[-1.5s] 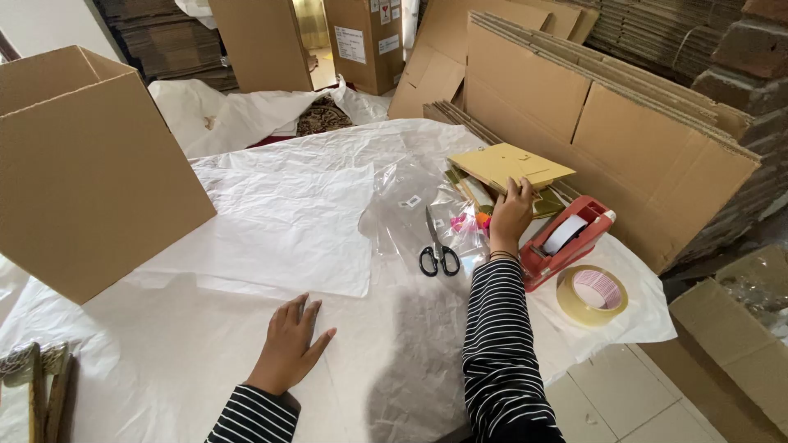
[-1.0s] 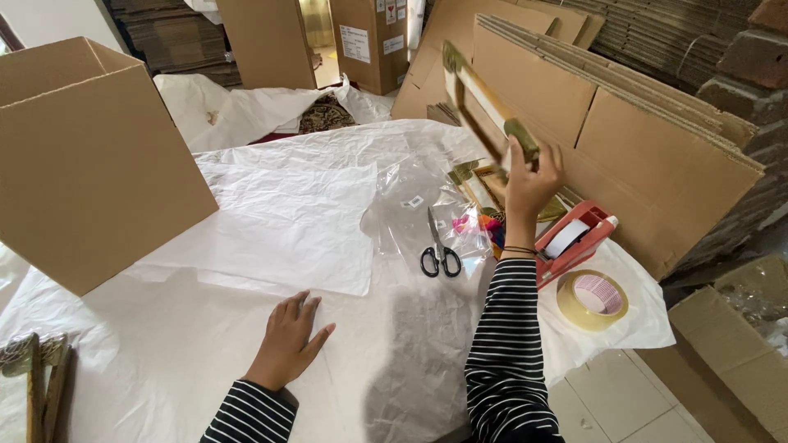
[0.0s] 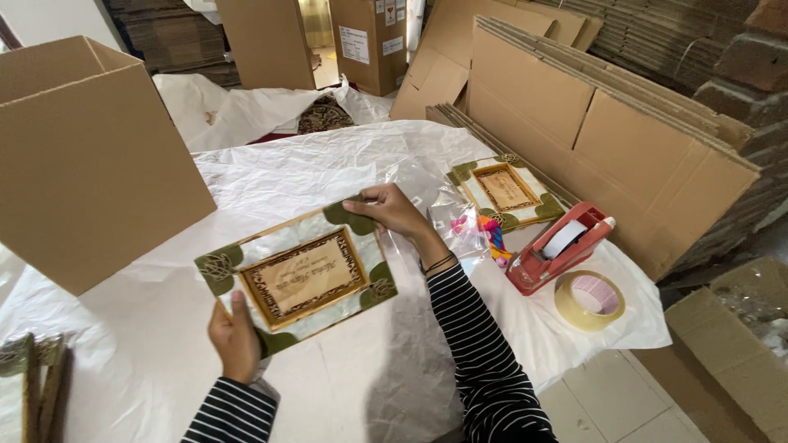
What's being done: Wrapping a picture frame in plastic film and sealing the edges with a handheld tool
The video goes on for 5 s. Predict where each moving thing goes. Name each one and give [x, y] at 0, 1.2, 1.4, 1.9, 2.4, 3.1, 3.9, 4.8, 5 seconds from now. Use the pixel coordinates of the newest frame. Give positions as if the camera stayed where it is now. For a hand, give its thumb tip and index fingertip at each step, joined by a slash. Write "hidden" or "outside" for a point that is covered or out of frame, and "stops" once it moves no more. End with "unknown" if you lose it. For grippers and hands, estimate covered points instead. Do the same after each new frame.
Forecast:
multicolored cloth: [490, 234] [484, 227] [485, 214] [452, 120] [246, 286] [236, 350] [214, 304] [247, 337] [281, 332]
left hand: [234, 294]/[244, 287] [237, 292]/[246, 298] [236, 292]/[245, 305] [237, 292]/[244, 309] [233, 289]/[243, 312] [231, 289]/[243, 310] [229, 287]/[245, 305] [227, 285]/[241, 311] [228, 285]/[241, 310]
right hand: [346, 205]/[347, 210] [492, 230]/[491, 236] [498, 201]/[498, 211] [475, 145]/[475, 142] [272, 273]/[268, 272] [261, 334]/[257, 331] [251, 297]/[252, 287] [276, 327]/[271, 324] [302, 319]/[299, 316]

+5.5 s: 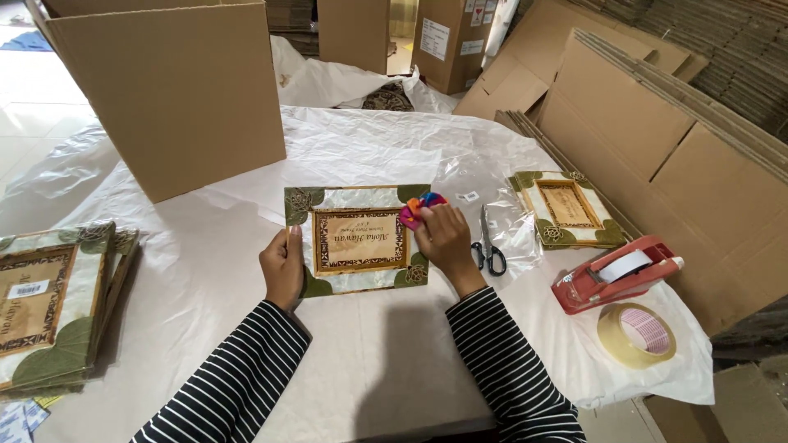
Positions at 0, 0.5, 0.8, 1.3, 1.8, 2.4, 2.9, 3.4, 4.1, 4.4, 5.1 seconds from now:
multicolored cloth: [419, 209] [405, 247] [410, 237] [418, 206] [454, 202] [425, 215] [467, 206] [440, 203] [436, 213] stops
left hand: [295, 228]/[300, 253] [292, 228]/[299, 254] [292, 227]/[298, 254] [297, 232]/[301, 256] [303, 235]/[306, 252] [305, 235]/[309, 254] [308, 236]/[312, 253] [307, 237]/[310, 255] [306, 238]/[314, 243] [304, 238]/[312, 241] [307, 237]/[312, 252]
right hand: [421, 219]/[417, 213] [405, 242]/[415, 249] [409, 230]/[417, 237] [412, 225]/[428, 206] [452, 208]/[466, 196] [423, 215]/[431, 206] [472, 206]/[467, 207] [428, 215]/[427, 188] [423, 219]/[429, 206] [435, 211]/[433, 204] [427, 216]/[440, 208]

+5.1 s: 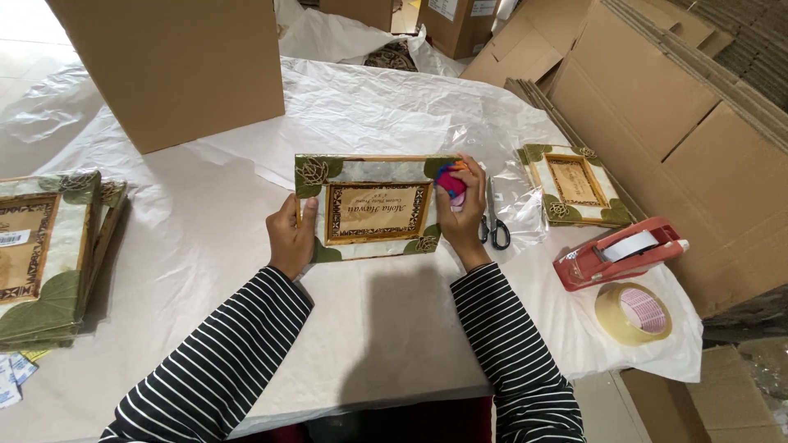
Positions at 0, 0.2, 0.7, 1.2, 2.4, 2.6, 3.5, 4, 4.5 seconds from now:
green and white picture frame: [374, 210] [374, 210] [375, 210] [369, 207] [363, 203] stops
multicolored cloth: [452, 183] [452, 182] [472, 178] [442, 184] [435, 193] [432, 193] [454, 183] [428, 194] [433, 191]
left hand: [309, 199]/[313, 215] [311, 198]/[314, 216] [310, 200]/[313, 216] [305, 196]/[307, 221] [297, 191]/[302, 219] stops
right hand: [437, 184]/[451, 176] [439, 180]/[451, 176] [463, 177]/[474, 172] [435, 185]/[442, 181] [429, 193]/[432, 189] [423, 195]/[428, 189] [446, 183]/[451, 182] [415, 200]/[420, 195] [425, 194]/[429, 191]

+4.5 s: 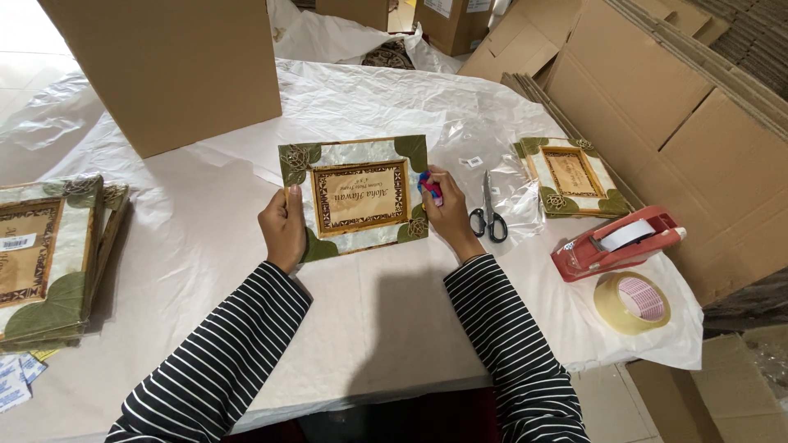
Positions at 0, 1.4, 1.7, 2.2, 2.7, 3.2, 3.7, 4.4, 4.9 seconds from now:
multicolored cloth: [430, 186] [433, 191] [433, 191] [392, 198] [355, 223] [396, 206] [409, 206] [412, 208] [436, 189]
right hand: [422, 188]/[426, 185] [429, 189]/[432, 189] [431, 184]/[438, 186] [380, 214]/[383, 211] [358, 241]/[346, 238] [402, 214]/[398, 219] [408, 220]/[411, 218] [406, 220]/[409, 216] [432, 194]/[436, 186]

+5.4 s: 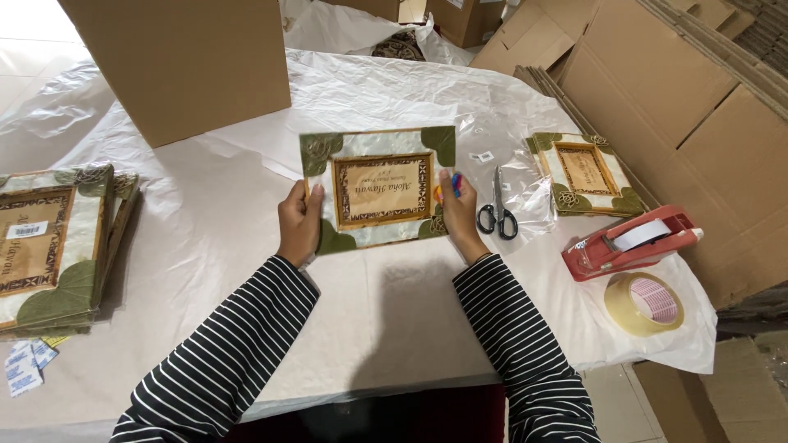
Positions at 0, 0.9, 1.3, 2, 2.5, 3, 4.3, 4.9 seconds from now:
green and white picture frame: [380, 190] [361, 153] [349, 170] [364, 236] stops
multicolored cloth: [451, 187] [428, 213] [464, 187] [425, 196] [412, 205] [414, 201] [424, 194] [427, 197]
left hand: [317, 185]/[320, 202] [341, 216]/[314, 194] [294, 178]/[288, 157] [331, 202]/[332, 193] [342, 220]/[337, 207] stops
right hand: [442, 171]/[441, 192] [438, 193]/[421, 213] [488, 177]/[477, 175] [410, 196]/[417, 188] [413, 201]/[411, 197] [408, 205]/[411, 196] [421, 188]/[420, 186] [425, 191]/[424, 188]

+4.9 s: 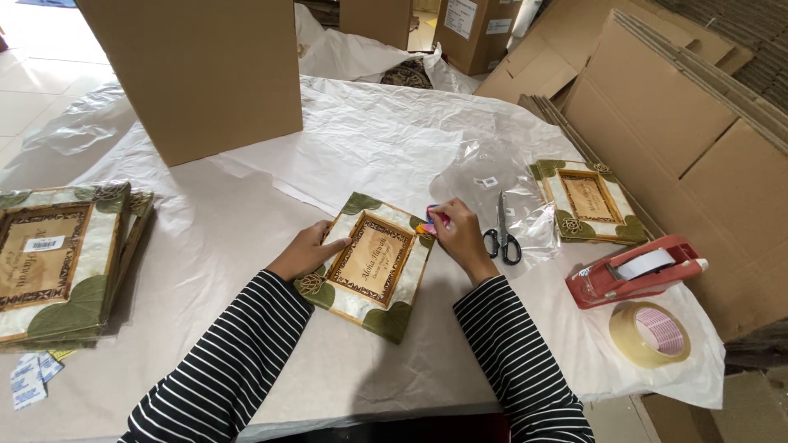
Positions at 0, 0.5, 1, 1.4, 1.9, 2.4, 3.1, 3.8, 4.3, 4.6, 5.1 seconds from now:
multicolored cloth: [431, 221] [426, 226] [419, 231] [427, 228] [417, 234] [427, 228] [430, 226] [434, 225] [421, 232] stops
right hand: [430, 215]/[428, 212] [419, 224]/[417, 219] [414, 230]/[411, 224] [423, 221]/[420, 218] [412, 229]/[412, 224] [426, 217]/[425, 214] [428, 221]/[427, 217] [432, 217]/[431, 213] [418, 225]/[416, 222] [425, 230]/[424, 227] [432, 226]/[431, 223]

